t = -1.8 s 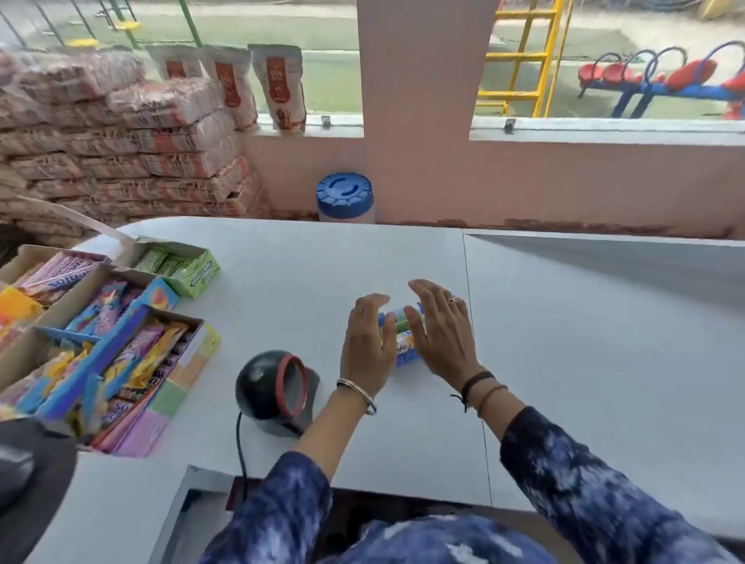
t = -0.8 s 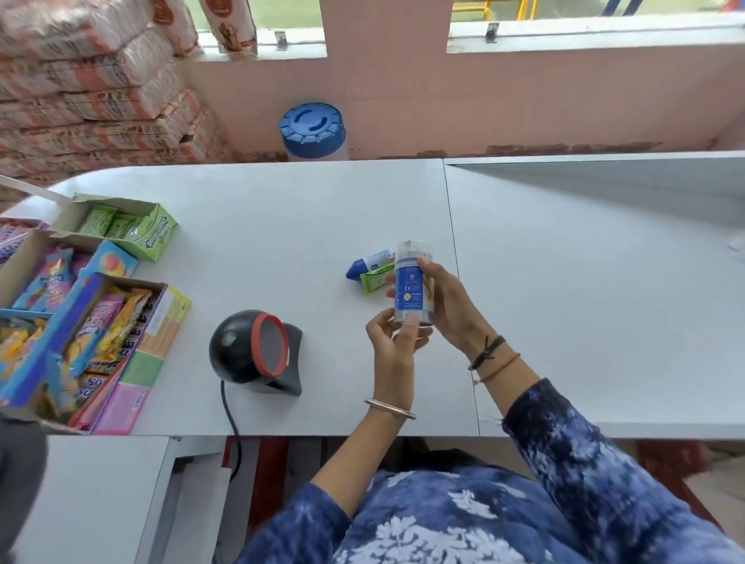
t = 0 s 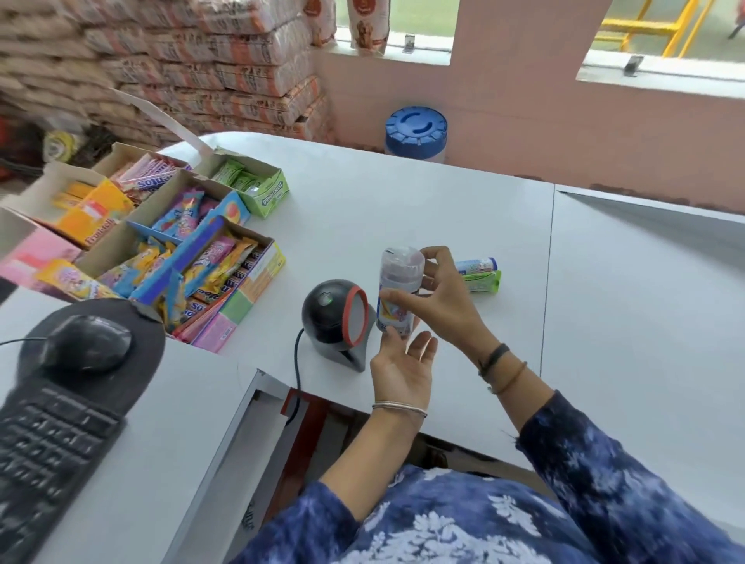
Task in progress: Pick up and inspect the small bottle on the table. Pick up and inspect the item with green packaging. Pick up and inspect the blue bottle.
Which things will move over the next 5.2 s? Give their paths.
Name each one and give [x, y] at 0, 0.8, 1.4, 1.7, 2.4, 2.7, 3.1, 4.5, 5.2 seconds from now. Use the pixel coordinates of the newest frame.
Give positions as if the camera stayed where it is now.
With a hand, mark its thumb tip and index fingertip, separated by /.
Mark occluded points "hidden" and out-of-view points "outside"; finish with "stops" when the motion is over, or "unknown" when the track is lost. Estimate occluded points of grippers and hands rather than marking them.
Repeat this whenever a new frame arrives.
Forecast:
clear-capped small white bottle: [399, 290] [537, 222] [524, 233] stops
green packet: [482, 281] [482, 281] [487, 303] [498, 286] [495, 293] [473, 302] [391, 323] hidden [510, 296]
blue bottle with pointed cap: [471, 267] [471, 267] [471, 267] [471, 267] [471, 267] [471, 267] [471, 267] [485, 263] [411, 283]
left hand: [394, 324]/[410, 312] [460, 308]/[457, 274] [458, 317]/[461, 316] [476, 320]/[466, 315] [463, 293]/[469, 292] [448, 301]/[457, 296] [385, 318]/[404, 307] [495, 303]/[461, 281] [406, 300]/[407, 295]
right hand: [383, 293]/[413, 263] [518, 226]/[559, 215] [482, 298]/[481, 315] [502, 295]/[506, 296] [512, 294]/[515, 286] [486, 305]/[491, 299] [393, 346]/[407, 332] [490, 264]/[490, 229] [416, 280]/[429, 255]

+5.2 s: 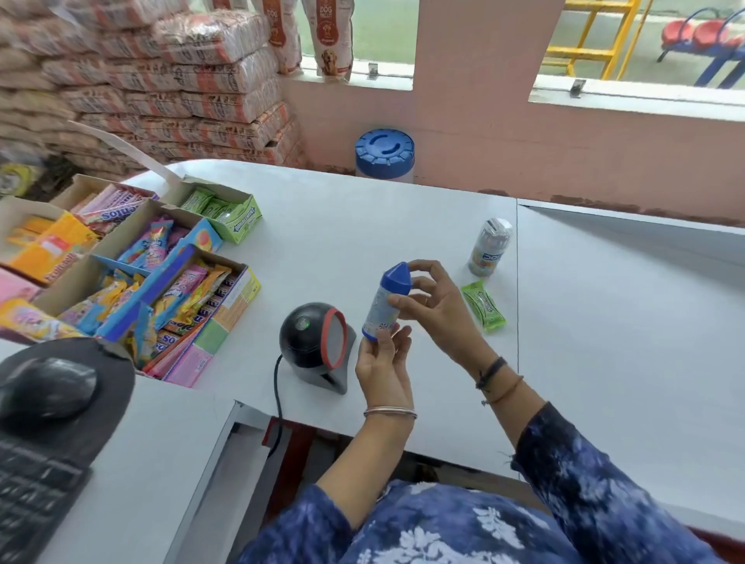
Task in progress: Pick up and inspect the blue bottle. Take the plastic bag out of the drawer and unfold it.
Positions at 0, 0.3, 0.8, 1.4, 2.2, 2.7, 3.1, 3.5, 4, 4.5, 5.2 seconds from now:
blue bottle with pointed cap: [387, 302] [360, 314] [435, 302] [467, 276] stops
white plastic bag with red print: hidden hidden hidden hidden outside outside outside [414, 479] [457, 54] [431, 168] [431, 183]
left hand: [382, 320]/[383, 313] [368, 340]/[364, 319] [431, 330]/[422, 305] [433, 320]/[440, 297] outside outside outside [416, 389]/[410, 374] outside [426, 161]/[429, 174] [417, 182]/[415, 188]
right hand: [390, 299]/[402, 274] [356, 313]/[370, 280] [432, 305]/[440, 272] [474, 313]/[480, 289] outside outside outside [489, 443]/[454, 400] outside/[535, 21] [431, 181]/[442, 180] [453, 159]/[451, 162]

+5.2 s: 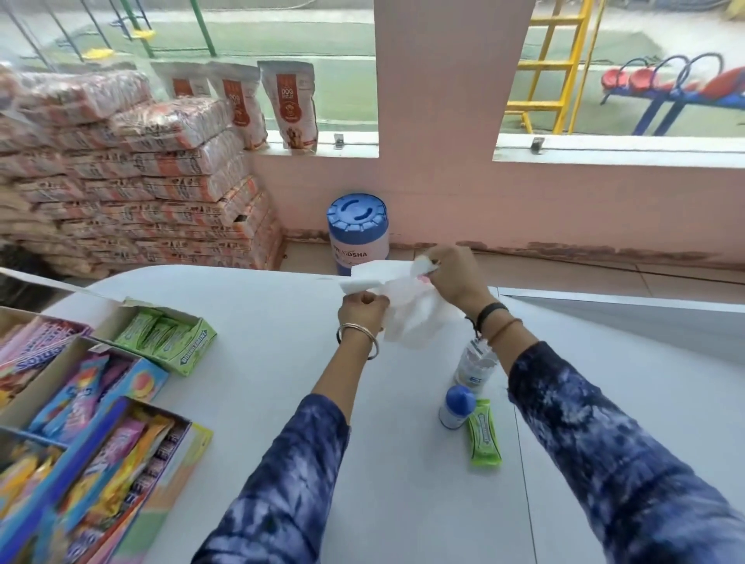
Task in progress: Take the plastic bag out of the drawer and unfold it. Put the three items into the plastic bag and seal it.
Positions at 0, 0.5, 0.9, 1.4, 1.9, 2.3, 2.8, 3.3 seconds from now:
clear-capped small white bottle: [475, 365] [475, 365] [475, 365] [475, 365] [452, 305] [427, 300] stops
blue bottle with pointed cap: [456, 407] [456, 407] [456, 407] [456, 407] [456, 407] [456, 407] [446, 368] [398, 307]
white plastic bag with red print: [403, 300] [422, 267] [424, 262] [431, 298] [415, 302] [414, 299] [427, 305] [429, 298]
left hand: [387, 298]/[386, 306] [401, 298]/[381, 260] [387, 274]/[384, 265] [388, 313]/[408, 307] [396, 307]/[402, 302] [383, 315]/[388, 310] [386, 317]/[389, 312] [386, 321]/[390, 317]
right hand: [424, 272]/[422, 276] [464, 216]/[455, 213] [421, 297]/[428, 278] [447, 344]/[457, 319] [447, 313]/[457, 278] [430, 294]/[434, 281] [448, 372]/[460, 360] [411, 330]/[411, 318]

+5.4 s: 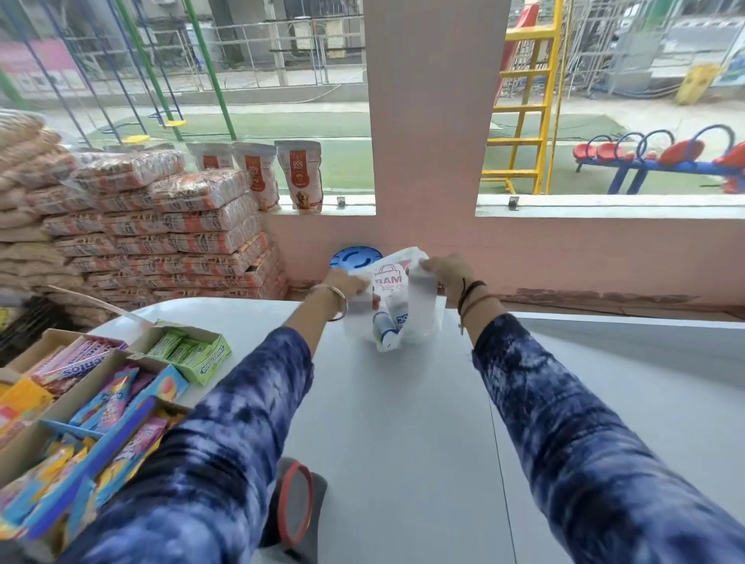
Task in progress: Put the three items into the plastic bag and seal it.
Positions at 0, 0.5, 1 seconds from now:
white plastic bag with red print: [392, 299] [387, 235] [403, 367]
left hand: [376, 279]/[357, 284] [362, 169]/[350, 176] [401, 422]/[393, 416]

